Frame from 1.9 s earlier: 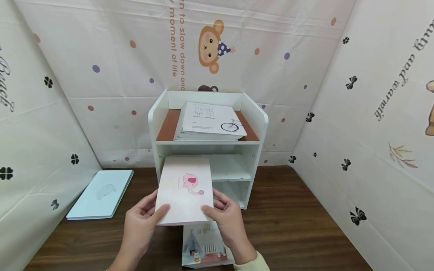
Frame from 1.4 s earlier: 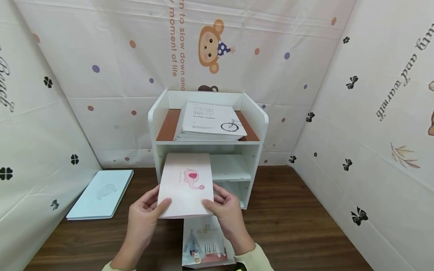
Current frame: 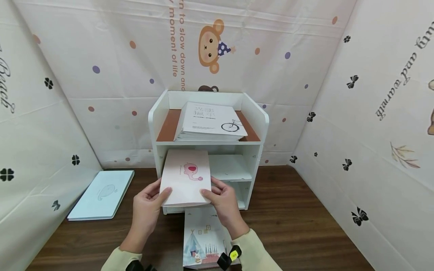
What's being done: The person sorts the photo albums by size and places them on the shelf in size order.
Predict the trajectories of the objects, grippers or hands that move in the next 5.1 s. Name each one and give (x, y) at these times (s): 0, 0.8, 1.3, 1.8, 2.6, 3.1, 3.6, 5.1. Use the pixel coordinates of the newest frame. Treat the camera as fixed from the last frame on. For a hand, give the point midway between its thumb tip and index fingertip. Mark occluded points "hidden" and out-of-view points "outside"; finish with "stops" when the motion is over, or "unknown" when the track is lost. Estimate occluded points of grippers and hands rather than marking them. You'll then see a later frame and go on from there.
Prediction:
pink elephant albums: (186, 176) (186, 174) (185, 174) (186, 174) (185, 172) (186, 170) (185, 169) (186, 167)
left hand: (167, 183) (166, 180) (164, 184) (164, 194) (165, 191) (164, 191) (165, 190) (164, 187)

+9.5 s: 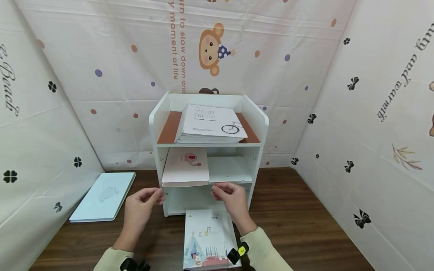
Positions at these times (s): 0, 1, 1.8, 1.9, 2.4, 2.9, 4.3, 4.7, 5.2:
left hand: (161, 191) (157, 198) (149, 198) (148, 198) (148, 198) (147, 201) (117, 203) (104, 201) (93, 201)
right hand: (214, 188) (218, 193) (234, 195) (237, 195) (243, 196) (237, 201) (194, 208) (183, 206) (173, 208)

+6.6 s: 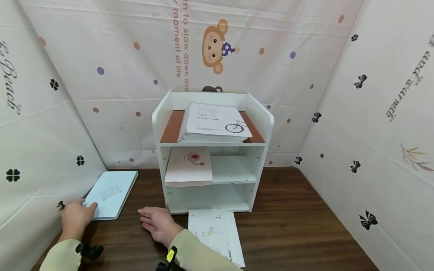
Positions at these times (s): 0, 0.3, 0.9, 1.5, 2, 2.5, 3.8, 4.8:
right hand: (138, 214) (128, 215) (121, 212) (116, 208) (115, 208) (114, 209) (115, 210) (116, 202)

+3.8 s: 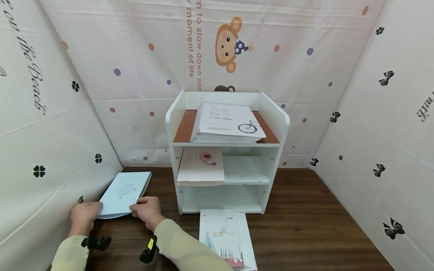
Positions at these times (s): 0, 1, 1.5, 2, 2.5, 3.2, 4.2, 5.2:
light blue whale albums: (124, 193) (125, 193) (126, 192) (126, 192) (125, 192) (127, 191) (130, 194) (134, 198)
left hand: (97, 209) (99, 204) (103, 203) (105, 203) (104, 201) (106, 201) (109, 204) (111, 208)
right hand: (130, 206) (131, 199) (135, 198) (136, 199) (136, 199) (140, 198) (146, 200) (152, 207)

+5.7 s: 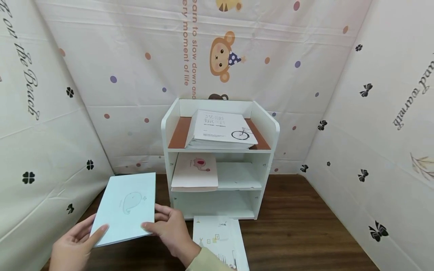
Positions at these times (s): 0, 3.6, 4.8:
light blue whale albums: (126, 207) (134, 223) (168, 215)
left hand: (99, 221) (98, 237) (136, 231)
right hand: (145, 218) (161, 240) (197, 232)

